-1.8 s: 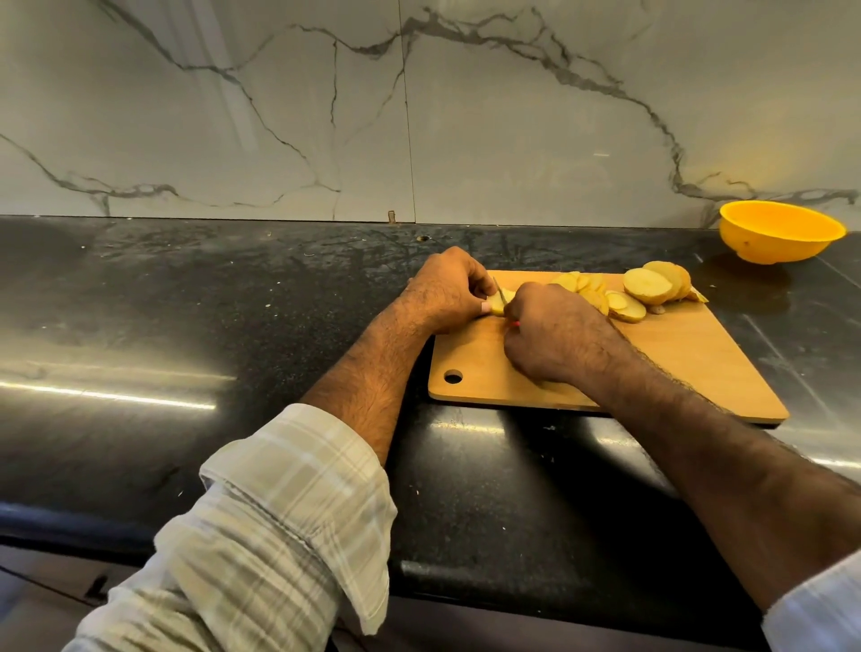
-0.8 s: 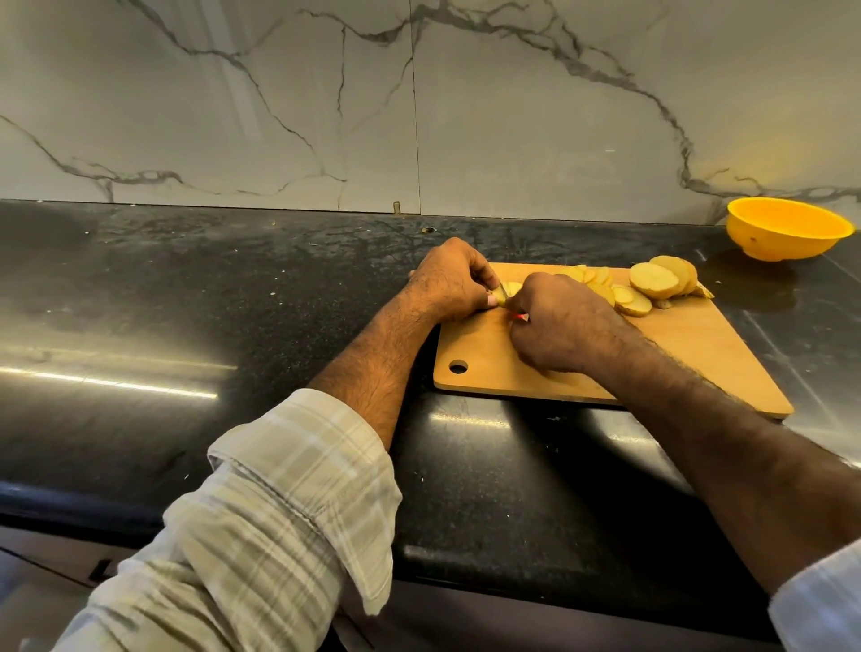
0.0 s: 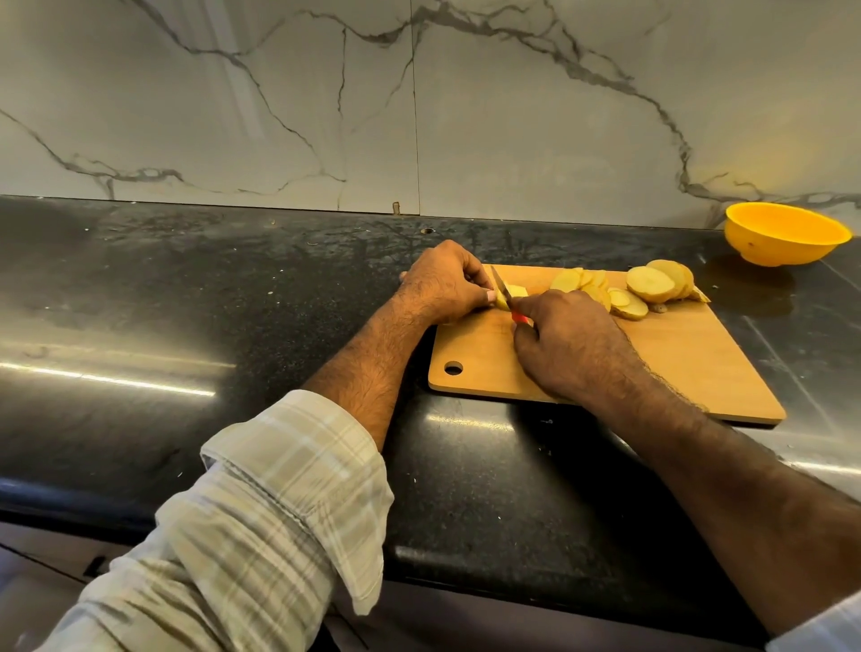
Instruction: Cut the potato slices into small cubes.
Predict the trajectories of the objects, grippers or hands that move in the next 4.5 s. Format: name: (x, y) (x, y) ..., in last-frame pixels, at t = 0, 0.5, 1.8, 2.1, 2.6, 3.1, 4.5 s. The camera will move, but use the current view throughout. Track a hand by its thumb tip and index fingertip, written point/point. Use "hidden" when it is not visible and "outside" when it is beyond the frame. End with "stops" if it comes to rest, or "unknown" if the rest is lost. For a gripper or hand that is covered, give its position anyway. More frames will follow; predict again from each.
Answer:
small knife with red handle: (515, 311) (517, 315) (533, 315) (533, 316) (558, 335) (577, 325) (566, 312)
left hand: (496, 300)/(491, 299) (495, 300)/(495, 299) (500, 303)/(496, 279) (503, 290)/(528, 274) (495, 300)/(528, 299) (500, 297)/(498, 275) (484, 278)/(514, 287)
right hand: (516, 315)/(509, 298) (520, 328)/(513, 304) (523, 330)/(527, 301) (518, 338)/(523, 303) (563, 358)/(573, 341) (581, 346)/(596, 347) (563, 329)/(580, 324)

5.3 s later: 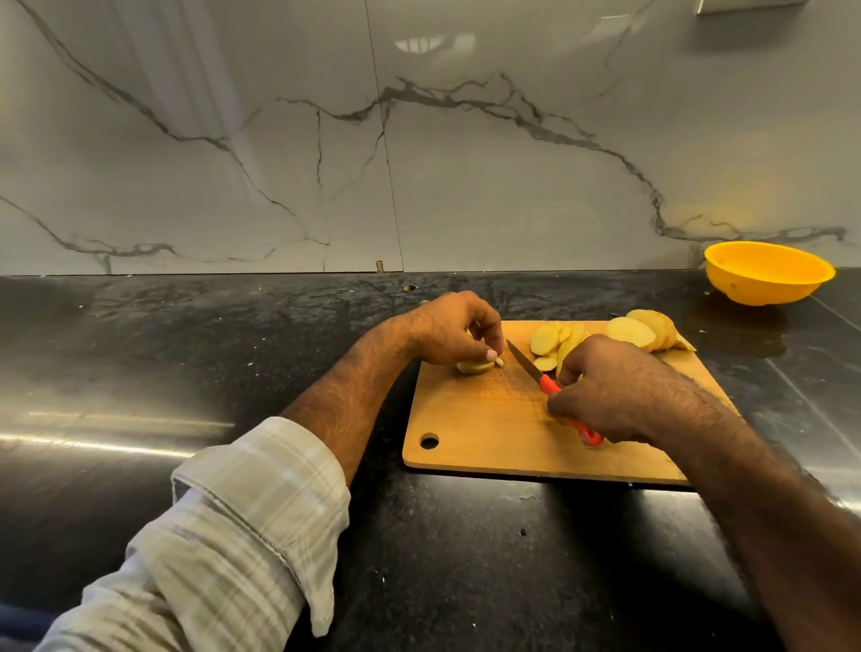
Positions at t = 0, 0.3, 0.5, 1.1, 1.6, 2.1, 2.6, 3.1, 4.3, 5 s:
small knife with red handle: (543, 380) (540, 381) (538, 385) (524, 377) (513, 381) (516, 380) (518, 376) (517, 380) (508, 381) (502, 380)
round potato slice: (476, 364) (475, 363) (476, 360) (486, 364) (481, 363) (490, 364) (490, 366) (497, 367) (491, 364) (490, 362)
left hand: (495, 351)/(500, 349) (490, 346)/(502, 348) (473, 341)/(495, 338) (495, 380)/(479, 346) (485, 370)/(478, 342) (480, 373)/(477, 339) (489, 371)/(483, 348) (500, 370)/(488, 354) (493, 367)/(481, 354) (488, 367)/(481, 360)
right hand: (542, 399)/(557, 397) (537, 401)/(551, 392) (536, 402)/(550, 392) (531, 394)/(535, 385) (508, 398)/(512, 380) (511, 400)/(518, 377) (514, 395)/(520, 369) (513, 397)/(514, 360) (506, 401)/(504, 370) (500, 398)/(500, 373)

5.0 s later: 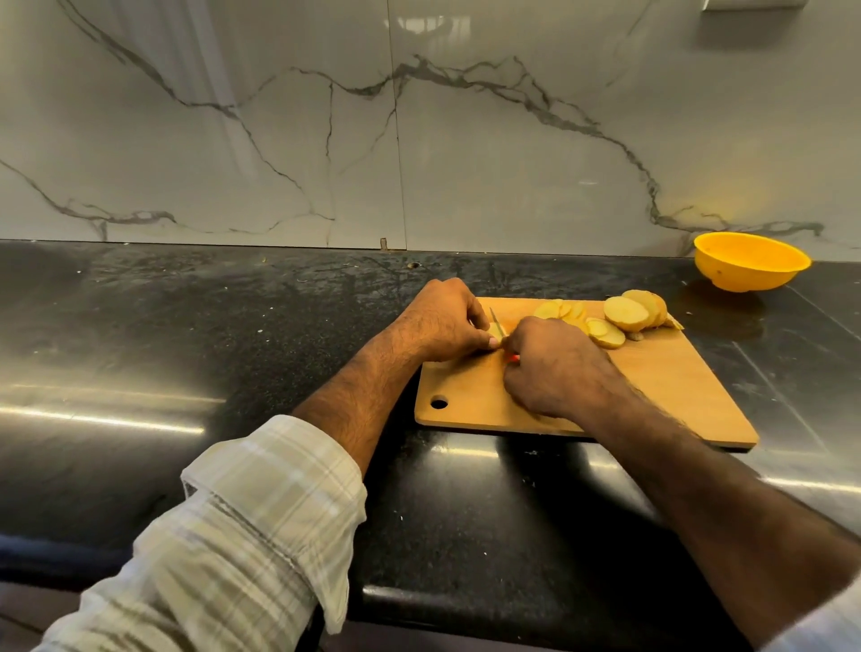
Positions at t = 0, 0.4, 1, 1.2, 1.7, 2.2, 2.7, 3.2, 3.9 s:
left hand: (494, 338)/(487, 332) (494, 337)/(485, 328) (489, 340)/(485, 330) (493, 338)/(485, 327) (488, 336)/(485, 328) (487, 336)/(483, 326) (485, 337)/(483, 330) (481, 338)/(479, 328) (476, 337)/(476, 329)

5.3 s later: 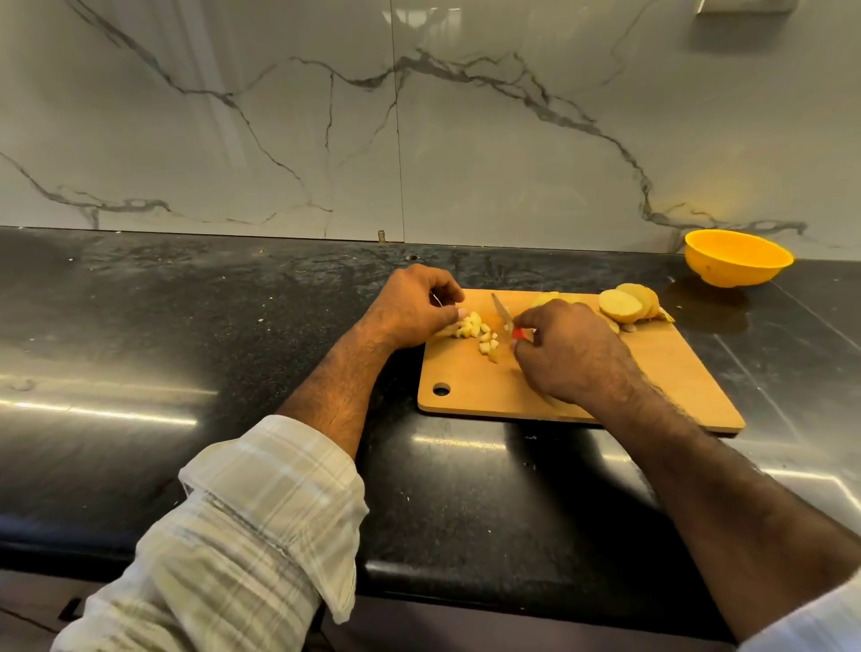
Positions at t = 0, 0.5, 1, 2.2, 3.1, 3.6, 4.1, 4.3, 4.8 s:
small knife with red handle: (514, 329) (501, 329) (523, 325) (609, 287) (558, 347) (556, 347) (566, 347) (549, 353) (551, 347)
round potato slice: (476, 332) (479, 330) (494, 341) (494, 341) (494, 341) (494, 341) (494, 341) hidden hidden
round potato slice: (545, 300) (545, 300) (545, 300) (544, 323) (525, 314) (514, 327) (521, 328) (514, 328) (512, 328)
left hand: (464, 311)/(462, 298) (466, 284)/(472, 278) (492, 319)/(490, 314) (540, 326)/(549, 292) (508, 310)/(519, 301) (508, 335)/(507, 318) (497, 341)/(506, 311) (518, 336)/(519, 315) (519, 329)/(510, 312)
right hand: (512, 335)/(512, 313) (516, 339)/(515, 329) (532, 329)/(547, 325) (610, 292)/(615, 293) (554, 358)/(567, 338) (552, 357)/(562, 335) (561, 358)/(571, 336) (544, 362)/(553, 338) (545, 358)/(552, 338)

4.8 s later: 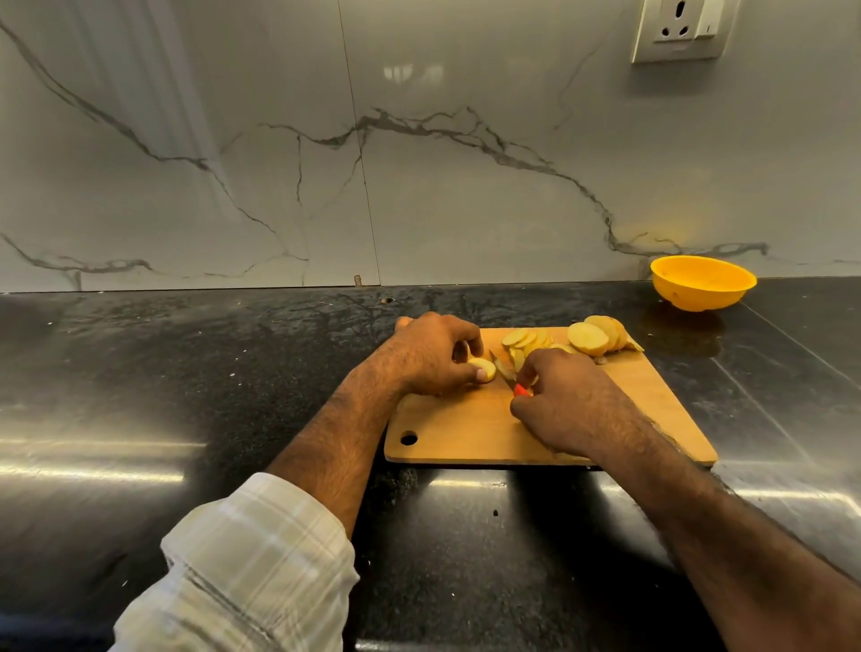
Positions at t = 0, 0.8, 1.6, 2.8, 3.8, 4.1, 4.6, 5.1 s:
small knife with red handle: (518, 387) (507, 386) (504, 387) (494, 382) (492, 386) (490, 385) (487, 385) (482, 380)
left hand: (487, 369)/(479, 352) (483, 364)/(481, 360) (487, 373)/(485, 360) (475, 377)/(482, 367) (466, 373)/(472, 365) stops
right hand: (512, 399)/(519, 378) (505, 396)/(504, 374) (498, 403)/(500, 372) (492, 395)/(488, 371) (488, 392)/(486, 374) (483, 396)/(484, 375) (483, 394)/(482, 367) (477, 389)/(479, 372)

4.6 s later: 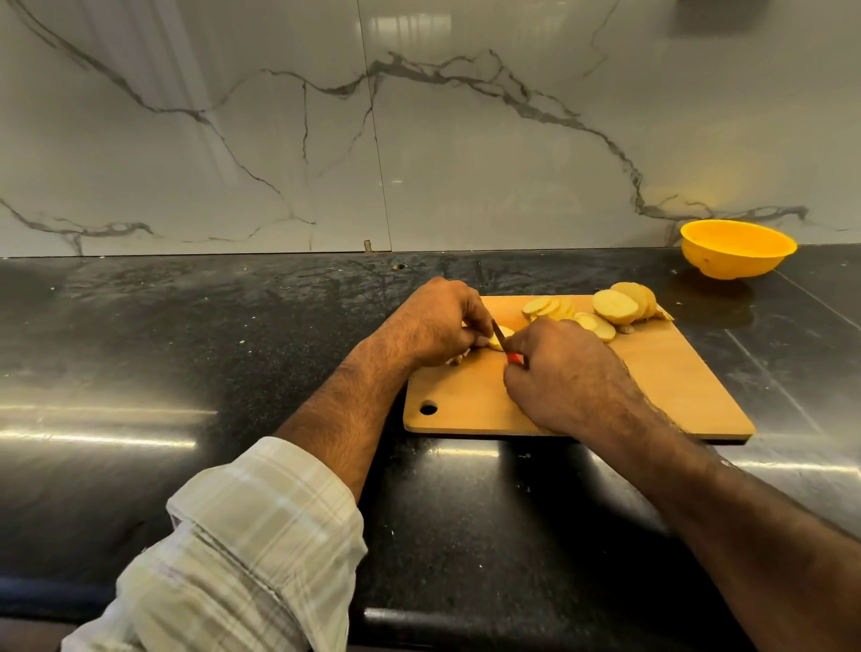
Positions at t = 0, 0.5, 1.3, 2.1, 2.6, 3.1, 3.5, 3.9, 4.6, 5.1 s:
small knife with red handle: (510, 354) (503, 349) (512, 338) (531, 354) (524, 354) (518, 349) (509, 339) (512, 353) (507, 350) (501, 336)
left hand: (480, 340)/(490, 334) (482, 339)/(490, 334) (483, 339)/(487, 332) (499, 336)/(489, 320) (500, 336)/(501, 329) (495, 335)/(497, 326) (498, 337)/(500, 331) (491, 336)/(493, 328) (486, 335)/(487, 329) (484, 334)/(480, 327)
right hand: (505, 363)/(503, 336) (499, 358)/(500, 341) (510, 341)/(505, 327) (528, 362)/(533, 343) (523, 371)/(519, 343) (515, 364)/(514, 340) (508, 363)/(509, 339) (510, 371)/(510, 351) (503, 364)/(499, 340) (497, 345)/(495, 326)

